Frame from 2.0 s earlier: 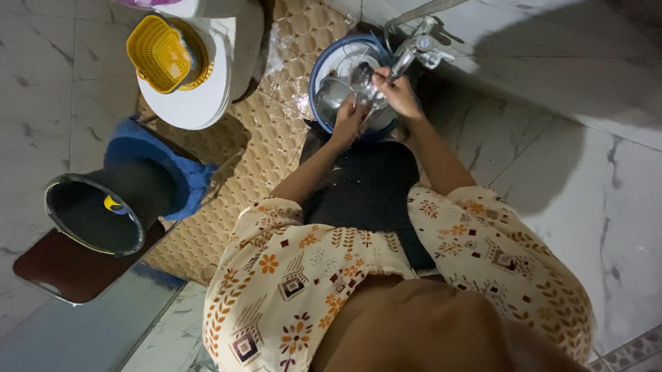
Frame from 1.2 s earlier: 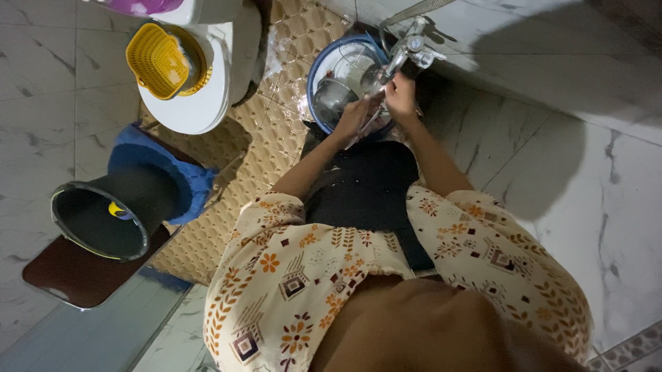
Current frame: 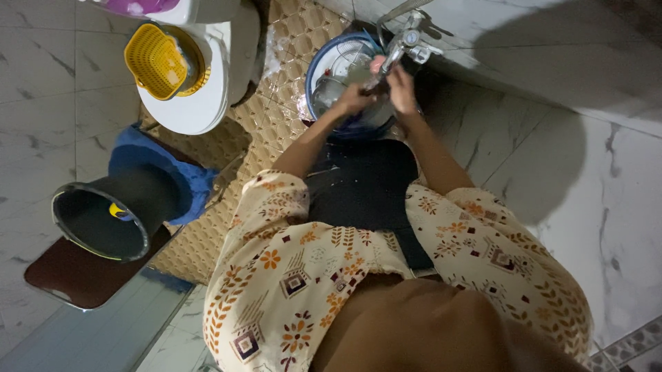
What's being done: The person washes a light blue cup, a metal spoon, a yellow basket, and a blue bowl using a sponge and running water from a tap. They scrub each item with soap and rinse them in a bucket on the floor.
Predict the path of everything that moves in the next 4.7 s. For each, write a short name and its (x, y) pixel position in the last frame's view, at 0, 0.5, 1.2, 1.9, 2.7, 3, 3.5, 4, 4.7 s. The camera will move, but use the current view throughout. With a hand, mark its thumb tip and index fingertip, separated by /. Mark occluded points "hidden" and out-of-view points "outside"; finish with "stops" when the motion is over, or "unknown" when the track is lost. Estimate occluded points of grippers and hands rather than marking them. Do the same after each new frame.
metal spoon: (367, 90) (371, 62) (367, 103) (357, 98) (366, 95) (373, 92) (378, 77) (354, 87) (221, 206)
left hand: (377, 99)/(376, 94) (386, 60)/(377, 53) (364, 83)/(370, 100) (361, 94)/(362, 103) (379, 97)/(383, 103) (384, 108)/(380, 100) (391, 83)/(385, 80) (363, 90)/(366, 88) (216, 208)/(200, 196)
right hand: (388, 68)/(377, 65) (413, 72)/(405, 66) (372, 74)/(373, 68) (367, 76)/(370, 65) (378, 80)/(380, 75) (388, 82)/(386, 67) (423, 84)/(436, 59) (380, 98)/(391, 77) (239, 205)/(232, 194)

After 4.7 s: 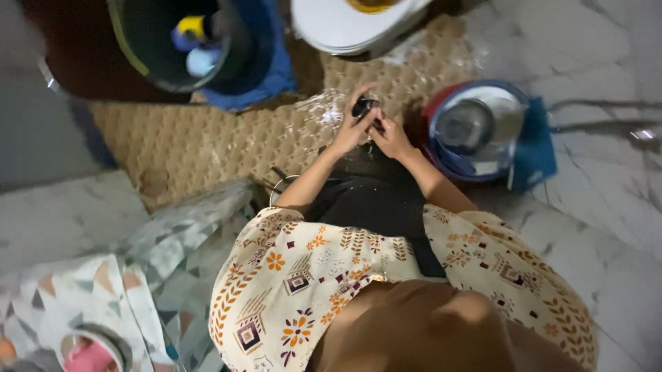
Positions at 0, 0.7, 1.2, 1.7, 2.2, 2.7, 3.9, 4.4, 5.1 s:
metal spoon: (365, 114) (238, 57) (215, 13) (220, 14) hidden hidden hidden hidden hidden
left hand: (376, 110)/(372, 87) (232, 94)/(231, 89) (214, 45)/(214, 50) (217, 43)/(220, 48) (219, 41)/(221, 38) outside outside outside outside
right hand: (369, 128)/(370, 114) (254, 74)/(252, 75) (209, 11)/(215, 7) (215, 13)/(224, 13) (221, 15)/outside (316, 4)/outside outside outside outside

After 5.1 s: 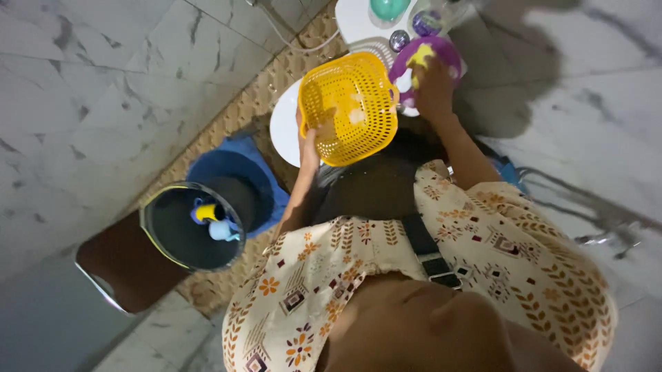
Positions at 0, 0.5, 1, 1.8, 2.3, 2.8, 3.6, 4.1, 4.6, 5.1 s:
yellow perforated basket: (348, 109) (353, 109) (354, 100) (332, 107) (342, 127) (341, 120) (340, 133) (318, 115) (313, 116) (318, 141)
yellow sponge: (420, 60) (421, 63) (423, 67) (321, 164) (299, 122) (324, 163) (304, 110) (321, 171) (364, 75) (317, 123)
left hand: (314, 128)/(303, 103) (324, 138)/(322, 127) (327, 131)/(313, 113) (294, 153)/(281, 134) (305, 168)/(279, 139) (295, 156)/(287, 140) (299, 159)/(283, 133) (273, 140)/(264, 123) (266, 161)/(273, 142) (305, 172)/(311, 164)
right hand: (416, 80)/(414, 65) (408, 68)/(412, 67) (416, 70)/(427, 47) (332, 171)/(301, 157) (321, 128)/(309, 137) (339, 168)/(316, 152) (316, 134)/(300, 128) (335, 191)/(306, 170) (348, 94)/(340, 66) (309, 143)/(306, 118)

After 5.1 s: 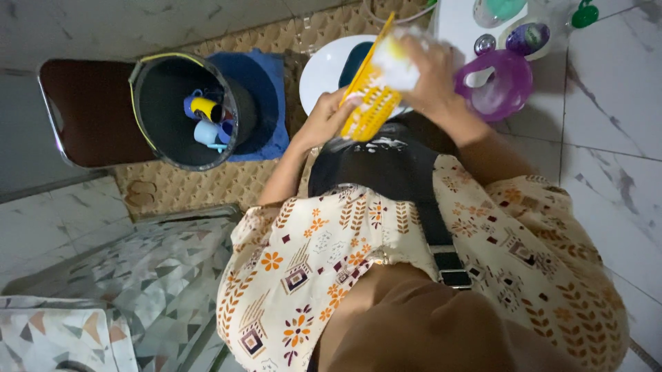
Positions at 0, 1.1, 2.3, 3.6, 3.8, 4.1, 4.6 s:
yellow perforated basket: (372, 88) (367, 63) (359, 79) (389, 60) (380, 72) (395, 91) (411, 79)
yellow sponge: (396, 60) (444, 47) (415, 55) (357, 117) (386, 128) (396, 49) (386, 134)
left hand: (355, 102)/(361, 100) (311, 80)/(330, 70) (309, 79)/(324, 66) (330, 76)/(327, 52) (325, 80)/(329, 64) (345, 94)/(344, 68) (353, 81)/(358, 63)
right hand: (381, 73)/(395, 44) (440, 38)/(433, 21) (394, 72)/(406, 53) (365, 132)/(353, 101) (388, 131)/(381, 128) (408, 66)/(379, 63) (395, 137)/(387, 127)

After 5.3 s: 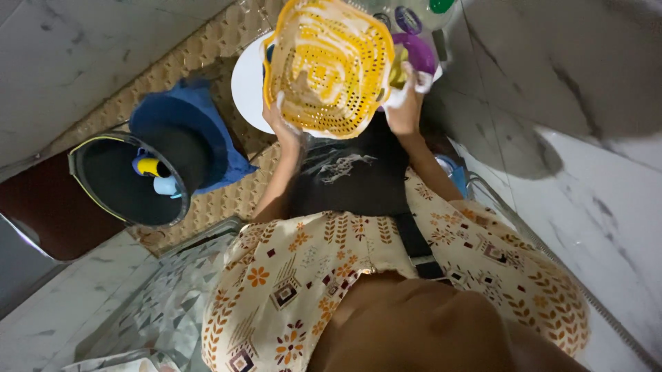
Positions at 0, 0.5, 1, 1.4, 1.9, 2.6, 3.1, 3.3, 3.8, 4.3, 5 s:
yellow perforated basket: (328, 68) (325, 76) (285, 172) (297, 201) (353, 263) (447, 237) (443, 219) (439, 225) (447, 226) (445, 235) (446, 211)
yellow sponge: (398, 72) (403, 67) hidden hidden hidden (432, 154) stops
left hand: (280, 95)/(275, 77) (274, 105)/(274, 90) (245, 178)/(244, 159) (259, 193)/(274, 185) (334, 258)/(341, 257) (439, 233)/(438, 233) (439, 215)/(433, 212) (434, 210)/(425, 212) (440, 210)/(436, 215) (443, 212)/(439, 218) (423, 193)/(433, 193)
right hand: (383, 89)/(407, 62) (407, 97)/(411, 80) (290, 206)/(285, 196) (277, 251)/(273, 235) (352, 273)/(361, 266) (526, 280)/(531, 279) (448, 239)/(458, 233) (448, 218)/(464, 208) (452, 225)/(465, 216) (465, 225)/(484, 217) (474, 232)/(475, 221)

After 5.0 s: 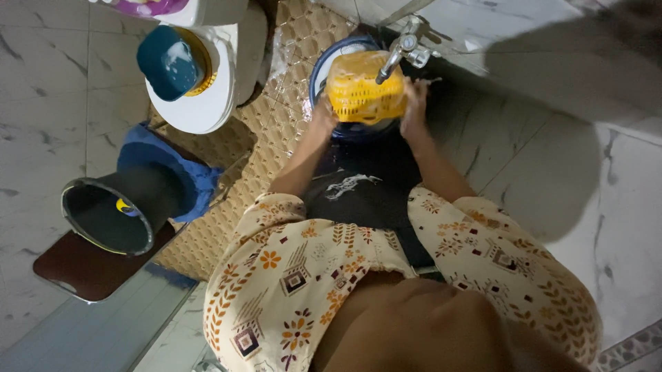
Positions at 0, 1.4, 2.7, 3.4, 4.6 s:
yellow perforated basket: (366, 88) (373, 98) (368, 106) (352, 87) (382, 112)
left hand: (328, 85)/(344, 79) (341, 68)/(336, 61) (355, 95)/(354, 86) (324, 81)/(333, 79) (380, 84)/(374, 73)
right hand: (408, 86)/(409, 76) (409, 106)/(400, 104) (368, 82)/(370, 62) (346, 101)/(344, 85) (418, 92)/(410, 90)

